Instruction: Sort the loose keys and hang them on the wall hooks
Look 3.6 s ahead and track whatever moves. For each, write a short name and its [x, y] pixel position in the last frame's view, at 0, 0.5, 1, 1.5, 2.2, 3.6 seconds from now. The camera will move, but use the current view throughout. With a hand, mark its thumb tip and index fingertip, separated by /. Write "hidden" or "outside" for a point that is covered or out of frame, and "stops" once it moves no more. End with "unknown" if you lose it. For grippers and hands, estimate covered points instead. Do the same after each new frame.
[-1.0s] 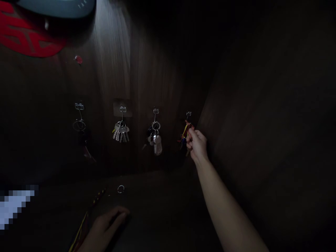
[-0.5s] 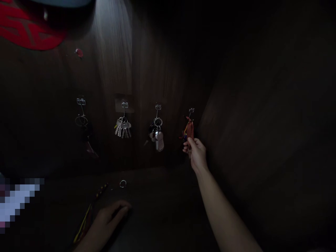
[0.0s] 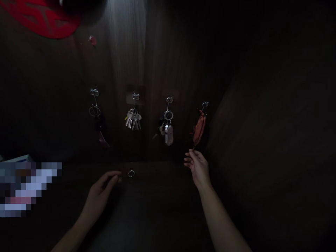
beaded tassel keychain with metal ring: [109, 182] [109, 182] [114, 183] [135, 188] [143, 191] [154, 172]
left hand: [119, 176]/[121, 174] [103, 169]/[106, 166] [117, 184]/[119, 176] [134, 196]/[133, 180] [133, 192]/[136, 177] [126, 192]/[131, 176]
right hand: [189, 152]/[190, 151] [163, 166]/[162, 168] [146, 187]/[142, 190] [139, 188]/[140, 186] [143, 186]/[141, 185] [153, 173]/[154, 168]

